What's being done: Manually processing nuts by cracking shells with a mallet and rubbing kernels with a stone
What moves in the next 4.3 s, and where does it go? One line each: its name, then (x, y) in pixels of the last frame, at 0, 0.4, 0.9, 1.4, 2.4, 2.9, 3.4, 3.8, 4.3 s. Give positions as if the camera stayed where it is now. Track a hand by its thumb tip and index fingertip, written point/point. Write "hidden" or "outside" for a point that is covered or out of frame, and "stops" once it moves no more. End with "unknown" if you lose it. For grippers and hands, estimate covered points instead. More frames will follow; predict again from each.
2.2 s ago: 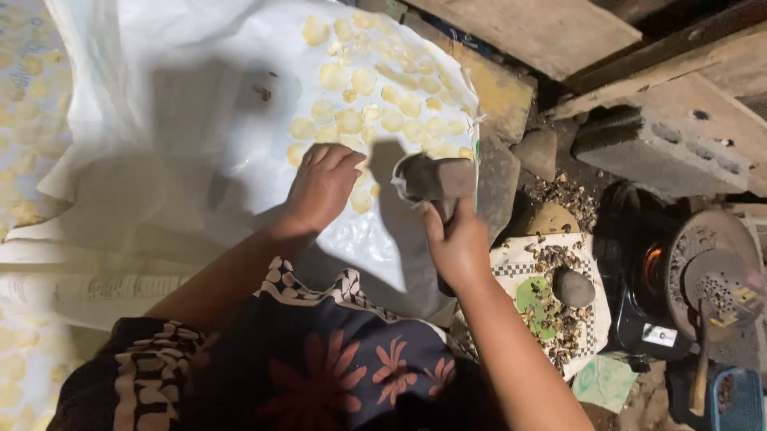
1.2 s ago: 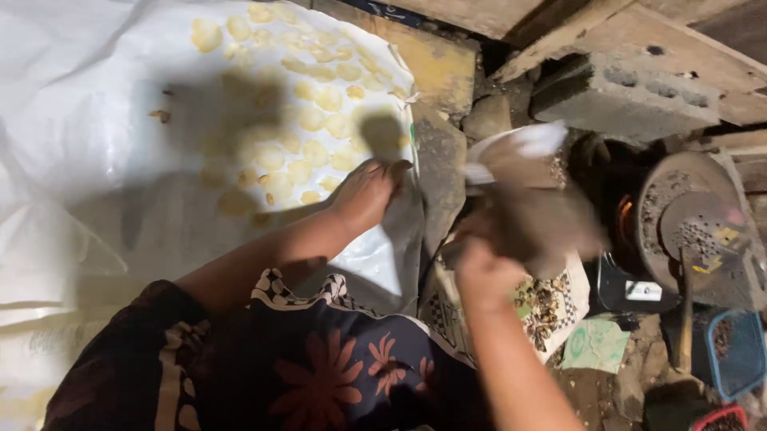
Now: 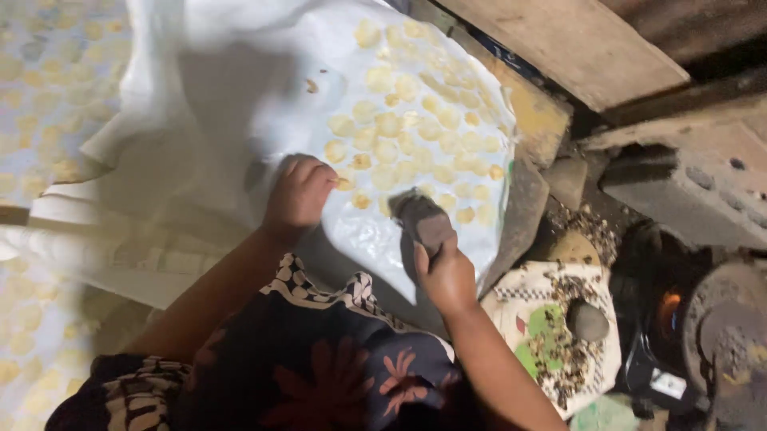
metal mallet: (425, 224) (424, 223) (428, 212) (376, 173) (332, 178) (337, 188) (406, 261) (400, 250) (386, 255)
white plastic sheet with flattened yellow chips: (330, 138) (330, 138) (330, 138) (330, 138) (330, 138) (330, 138) (330, 138) (330, 138) (326, 112)
left hand: (339, 183)/(334, 180) (344, 191)/(341, 182) (332, 201)/(344, 183) (320, 172)/(313, 172) (289, 165)/(291, 133) (287, 168)/(291, 137) (326, 67)/(332, 53) (341, 52)/(330, 53) (347, 42)/outside
right hand: (416, 245)/(440, 249) (415, 245)/(439, 248) (393, 229)/(423, 218) (372, 206)/(401, 209) (336, 208)/(365, 194) (340, 215)/(367, 206) (405, 285)/(422, 271) (391, 281)/(414, 259) (396, 285)/(403, 264)

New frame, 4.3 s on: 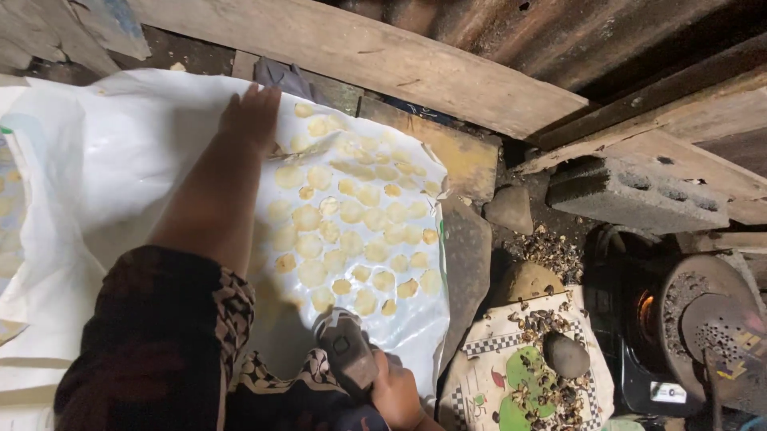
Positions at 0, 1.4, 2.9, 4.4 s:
metal mallet: (346, 351) (417, 276) (521, 366) (521, 366)
perforated metal skimmer with wooden handle: (717, 340) (717, 340) outside outside
white plastic sheet with flattened yellow chips: (258, 221) (341, 186) (468, 278) (468, 278)
left hand: (271, 146)/(275, 92) (378, 88)/(363, 39) outside outside
right hand: (369, 375)/(372, 349) (381, 303)/(397, 303) outside outside

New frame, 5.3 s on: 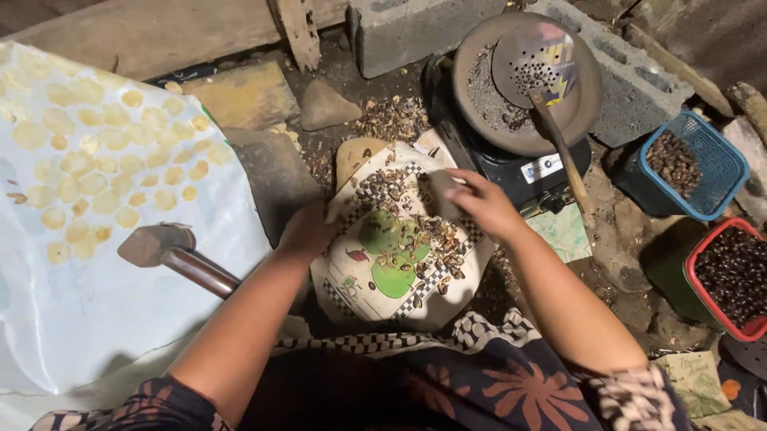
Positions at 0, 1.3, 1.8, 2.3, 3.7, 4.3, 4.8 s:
round grey stone: (445, 194) (398, 245) (421, 238) stops
perforated metal skimmer with wooden handle: (533, 75) (533, 75) (533, 75) (540, 93) (555, 87) (515, 86) (515, 86)
left hand: (334, 220)/(323, 204) (319, 237)/(316, 243) (366, 223)/(355, 232) (388, 234)/(378, 241) (393, 243)/(378, 249) (392, 238)/(379, 245) (392, 220)/(390, 215)
right hand: (445, 197)/(444, 173) (396, 269)/(386, 235) (552, 163)/(591, 134) (554, 218)/(557, 186) (579, 196)/(581, 178) (558, 194)/(560, 178) (561, 197)/(567, 181)

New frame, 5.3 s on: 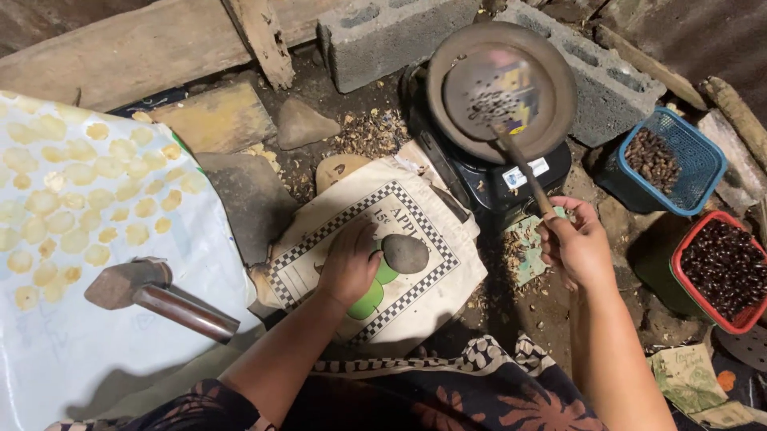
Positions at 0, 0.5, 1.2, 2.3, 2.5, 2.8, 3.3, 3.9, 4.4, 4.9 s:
round grey stone: (405, 253) (405, 253) (405, 253) (397, 232) (395, 231) (371, 225) (378, 214) (365, 226) (391, 210) (414, 219)
perforated metal skimmer with wooden handle: (493, 102) (405, 188) (510, 85) stops
left hand: (381, 251)/(374, 223) (380, 247)/(355, 205) (368, 240)/(363, 233) (370, 237)/(365, 231) (372, 244)/(367, 227) (346, 241)/(349, 234) (351, 235)/(352, 229) (354, 240)/(346, 220) (370, 249)/(354, 213) (395, 247)/(391, 211)
right hand: (550, 214)/(555, 200) (549, 278)/(531, 245) (401, 244)/(407, 213) (391, 241)/(401, 219) (391, 240)/(401, 218) (371, 245)/(371, 217) (376, 228)/(383, 203) (366, 245)/(363, 217) (386, 223)/(402, 196) (409, 228)/(424, 211)

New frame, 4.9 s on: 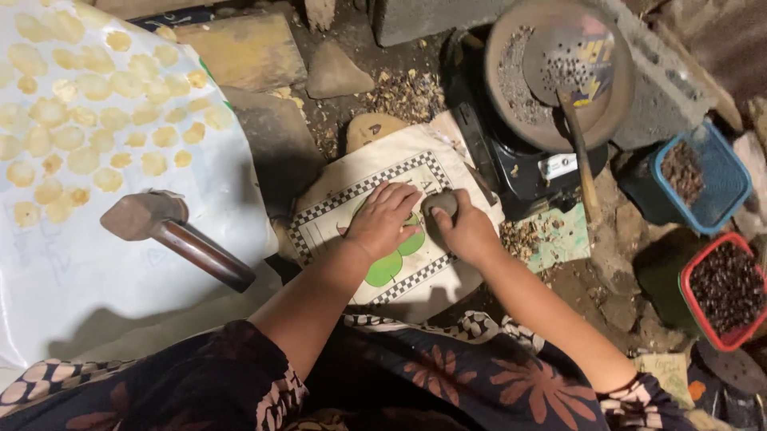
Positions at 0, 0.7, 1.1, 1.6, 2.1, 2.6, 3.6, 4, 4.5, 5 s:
metal mallet: (162, 227) (162, 227) (162, 227) (162, 227) (174, 239) (173, 182) (142, 207) (140, 215) (143, 215) (131, 217)
round grey stone: (440, 206) (437, 254) stops
left hand: (418, 231)/(419, 194) (390, 226)/(389, 217) (383, 195)/(393, 199) (75, 113)/(114, 113) (149, 212)/(155, 200) (164, 221)/(150, 218) (147, 239)/(133, 235) (123, 237)/(118, 240) (100, 253)/(90, 250) (114, 277)/(104, 265)
right hand: (438, 213)/(453, 198) (399, 223)/(399, 221) (397, 230)/(406, 216) (272, 249)/(278, 232) (182, 259)/(218, 245) (175, 209)/(206, 201) (158, 229)/(193, 211) (156, 240)/(186, 222) (155, 237)/(189, 222) (147, 246)/(180, 227)

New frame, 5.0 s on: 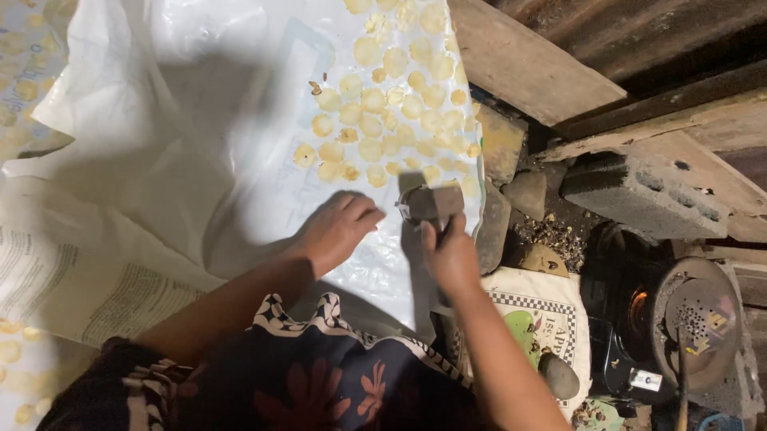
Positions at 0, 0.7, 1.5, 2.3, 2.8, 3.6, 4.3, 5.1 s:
metal mallet: (435, 204) (421, 194) (415, 198) (417, 210) stops
perforated metal skimmer with wooden handle: (695, 321) (695, 321) (695, 321) (695, 321) (697, 314) (689, 327) (682, 314) (680, 302)
left hand: (375, 227)/(380, 215) (366, 202)/(377, 185) (365, 197)/(379, 187) (317, 212)/(324, 203) (285, 261)/(308, 255) (507, 374)/(482, 377) (502, 368)/(479, 372) (500, 367)/(478, 371)
right hand: (420, 226)/(443, 227) (414, 216)/(437, 217) (407, 217)/(431, 219) (608, 314)/(608, 305) (686, 411)/(691, 396) (701, 424)/(690, 404) (698, 422)/(698, 414) (689, 407)/(688, 398)

